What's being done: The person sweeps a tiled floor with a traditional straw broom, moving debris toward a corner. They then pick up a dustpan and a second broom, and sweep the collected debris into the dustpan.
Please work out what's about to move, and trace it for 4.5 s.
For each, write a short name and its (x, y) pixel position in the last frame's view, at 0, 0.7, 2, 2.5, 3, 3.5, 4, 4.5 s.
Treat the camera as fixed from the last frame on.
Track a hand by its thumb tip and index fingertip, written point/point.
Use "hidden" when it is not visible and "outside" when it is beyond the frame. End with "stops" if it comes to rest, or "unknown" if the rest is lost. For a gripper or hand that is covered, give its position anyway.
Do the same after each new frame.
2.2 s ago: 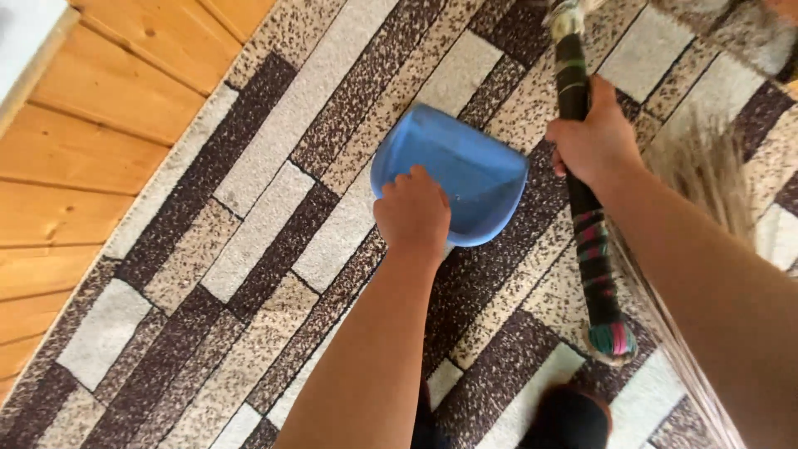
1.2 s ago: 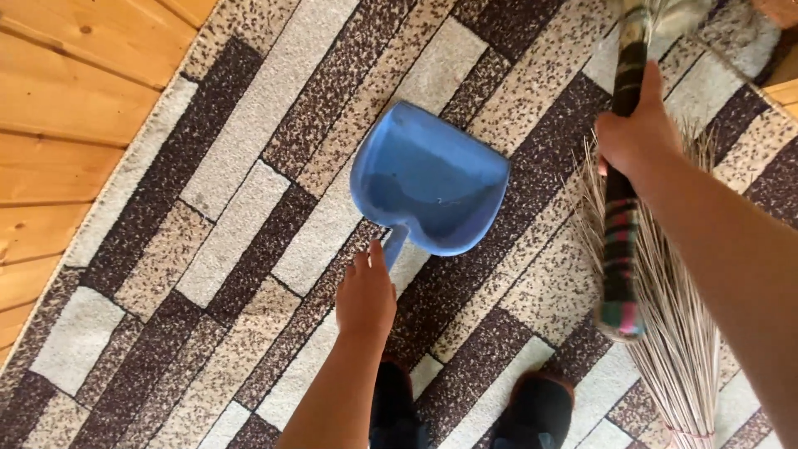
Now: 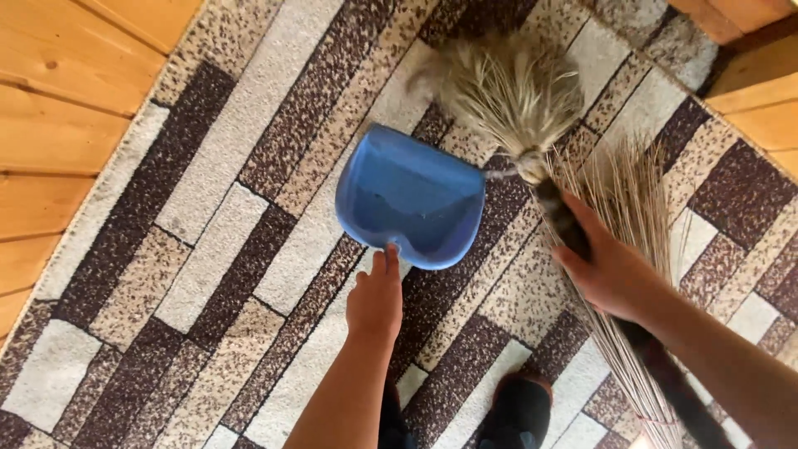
blue plastic dustpan: (410, 200) (416, 182) (417, 187) (419, 190) (421, 185) (415, 200) (412, 208) (422, 197)
soft grass broom with black wrapped handle: (559, 212) (571, 197) (558, 237) (519, 195) (580, 139) (553, 257) (523, 263) (525, 204)
left hand: (387, 296)/(389, 246) (400, 281)/(397, 233) (398, 284)/(397, 234) (404, 280)/(398, 236) (405, 278)/(399, 234) (403, 284)/(396, 240) stops
right hand: (564, 248)/(567, 186) (574, 233)/(584, 166) (563, 287)/(573, 223) (522, 237)/(531, 167) (571, 196)/(579, 122) (562, 318)/(577, 249) (532, 313)/(537, 249) (527, 253)/(534, 194)

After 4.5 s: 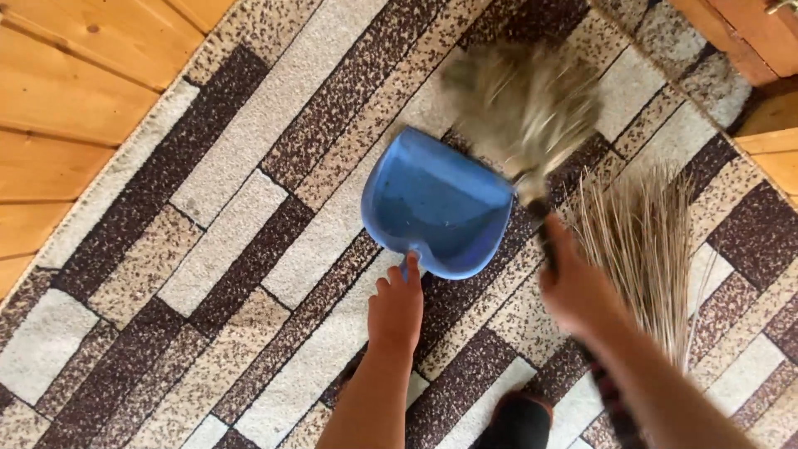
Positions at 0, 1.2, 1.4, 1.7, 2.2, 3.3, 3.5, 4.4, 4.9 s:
blue plastic dustpan: (435, 206) (351, 333) (355, 329) (370, 313) (372, 314) (373, 310) (375, 309) (379, 306) (372, 311)
soft grass broom with black wrapped handle: (544, 224) (472, 160) (435, 284) (491, 314) (449, 310) (506, 246) (468, 222) (426, 273) (474, 311)
left hand: (407, 294)/(408, 258) outside/(339, 391) (361, 448)/(343, 386) (374, 420)/(357, 370) (374, 419)/(359, 372) (380, 412)/(362, 367) (379, 407)/(364, 369) (384, 396)/(371, 367) (377, 404)/(361, 360)
right hand: (540, 274)/(553, 216) (478, 206)/(471, 138) (453, 323)/(440, 261) (522, 377)/(512, 303) (475, 357)/(462, 296) (527, 297)/(522, 227) (471, 270)/(472, 210) (437, 312)/(440, 262) (463, 350)/(487, 280)

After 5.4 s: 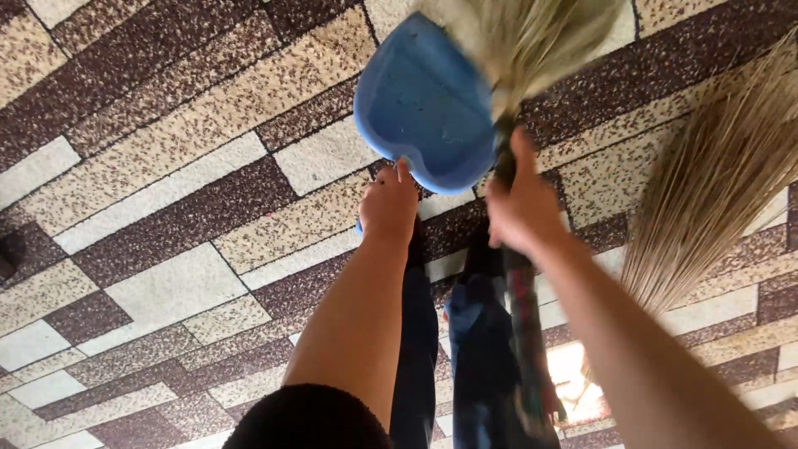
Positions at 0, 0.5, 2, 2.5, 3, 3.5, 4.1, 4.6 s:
blue plastic dustpan: (424, 112) (436, 108) (434, 109) (439, 106) (437, 112) (450, 111) (419, 135) (388, 98)
soft grass broom with black wrapped handle: (505, 143) (621, 47) (581, 59) (533, 171) (516, 158) (593, 95) (659, 55) outside
left hand: (395, 212)/(400, 160) (396, 211)/(402, 159) (401, 197)/(399, 167) (400, 206)/(406, 166) (425, 197)/(396, 177) (426, 163)/(406, 187) (380, 193)/(388, 221) (362, 159)/(364, 190)
right hand: (496, 185)/(527, 135) (585, 99)/(634, 24) (551, 112)/(595, 50) (509, 214)/(548, 158) (504, 206)/(530, 156) (563, 154)/(603, 92) (620, 131)/(682, 41) outside

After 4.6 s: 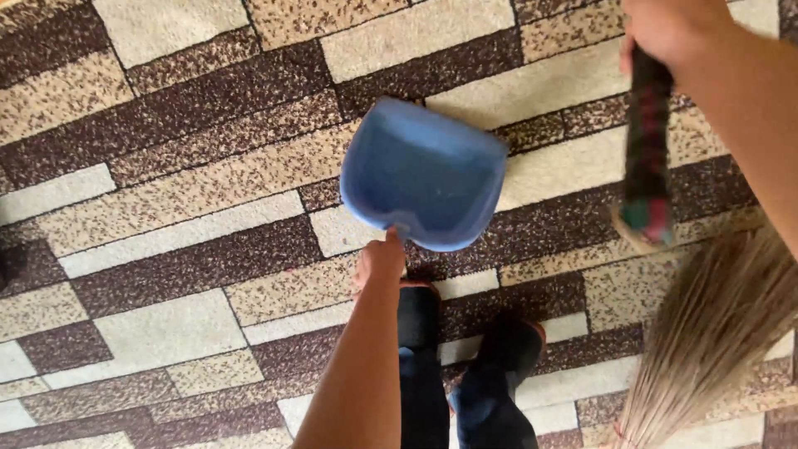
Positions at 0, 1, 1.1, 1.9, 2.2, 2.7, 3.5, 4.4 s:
blue plastic dustpan: (423, 176) (430, 166) (427, 168) (435, 163) (438, 164) (440, 173) (437, 176) (423, 186)
soft grass broom with black wrapped handle: (648, 87) (507, 61) (486, 109) (552, 133) (511, 68) (564, 39) (572, 113) (535, 251)
left hand: (389, 228)/(383, 257) (411, 227)/(410, 248) (414, 235)/(408, 245) (427, 259)/(418, 224) (427, 277)/(424, 218) (432, 282)/(430, 229) (430, 284)/(425, 227) (418, 284)/(417, 232)
right hand: (627, 26)/(632, 27) (511, 128)/(518, 42) (481, 166)/(494, 100) (565, 193)/(562, 116) (542, 148)/(520, 49) (567, 120)/(577, 15) (576, 189)/(580, 100) (556, 317)/(556, 239)

